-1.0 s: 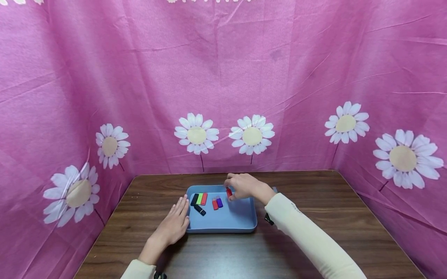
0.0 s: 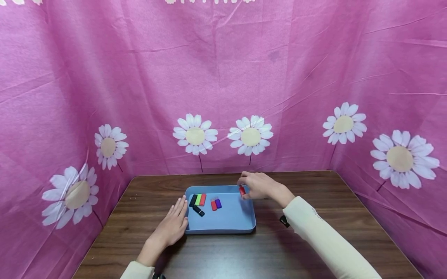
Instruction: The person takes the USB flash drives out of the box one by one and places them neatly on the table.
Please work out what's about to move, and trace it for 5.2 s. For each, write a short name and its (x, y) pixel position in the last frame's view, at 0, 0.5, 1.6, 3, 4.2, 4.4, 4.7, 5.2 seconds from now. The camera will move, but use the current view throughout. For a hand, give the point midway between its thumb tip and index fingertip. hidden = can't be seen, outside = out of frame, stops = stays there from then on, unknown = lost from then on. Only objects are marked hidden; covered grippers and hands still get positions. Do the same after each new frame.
red USB flash drive: (242, 190) (250, 188) (267, 187) (282, 189) stops
right hand: (245, 194) (253, 192) (270, 190) (287, 192) stops

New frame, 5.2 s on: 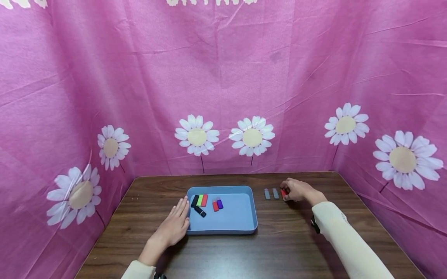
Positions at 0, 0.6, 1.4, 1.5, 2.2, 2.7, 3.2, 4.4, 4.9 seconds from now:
right hand: (289, 196) (289, 195) (284, 188) (283, 187) (268, 187) (257, 189) (243, 193) (227, 197) (223, 198)

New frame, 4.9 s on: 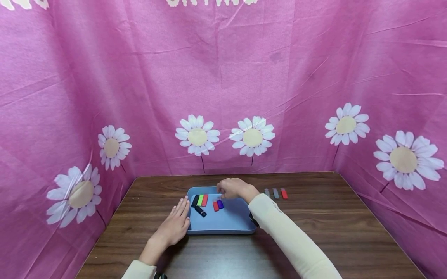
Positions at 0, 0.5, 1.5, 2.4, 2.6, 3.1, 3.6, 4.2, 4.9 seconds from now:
purple USB flash drive: (220, 204) (220, 205) (219, 203) (219, 200) (219, 200) (221, 198) (225, 196) (231, 196) (241, 194)
right hand: (223, 198) (220, 201) (222, 208) (222, 206) (222, 206) (223, 203) (226, 201) (233, 200) (244, 199)

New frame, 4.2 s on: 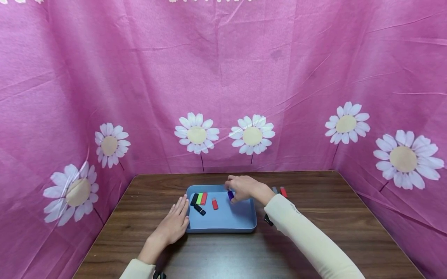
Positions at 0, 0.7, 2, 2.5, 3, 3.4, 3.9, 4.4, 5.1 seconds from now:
purple USB flash drive: (230, 195) (241, 193) (267, 188) (276, 187) (285, 186) (292, 188) (294, 189) (292, 190) (291, 190)
right hand: (232, 199) (244, 197) (269, 191) (280, 190) (289, 190) (295, 191) stops

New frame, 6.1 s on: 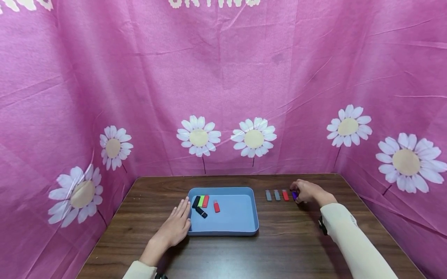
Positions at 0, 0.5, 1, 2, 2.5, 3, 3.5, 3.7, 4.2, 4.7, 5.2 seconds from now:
right hand: (301, 198) (301, 199) (300, 198) (295, 192) (288, 190) (279, 190) (267, 192) (262, 192) (249, 192) (238, 193) (231, 195)

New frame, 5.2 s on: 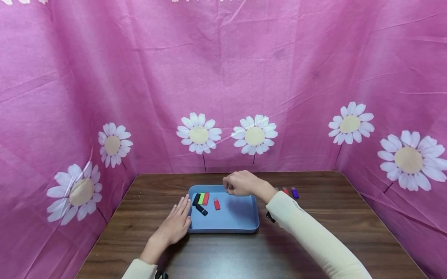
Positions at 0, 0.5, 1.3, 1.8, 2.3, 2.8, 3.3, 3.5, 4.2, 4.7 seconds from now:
right hand: (231, 193) (227, 193) (219, 200) (217, 204) (218, 208) (217, 208) (218, 209) (218, 209) (218, 207) (222, 204)

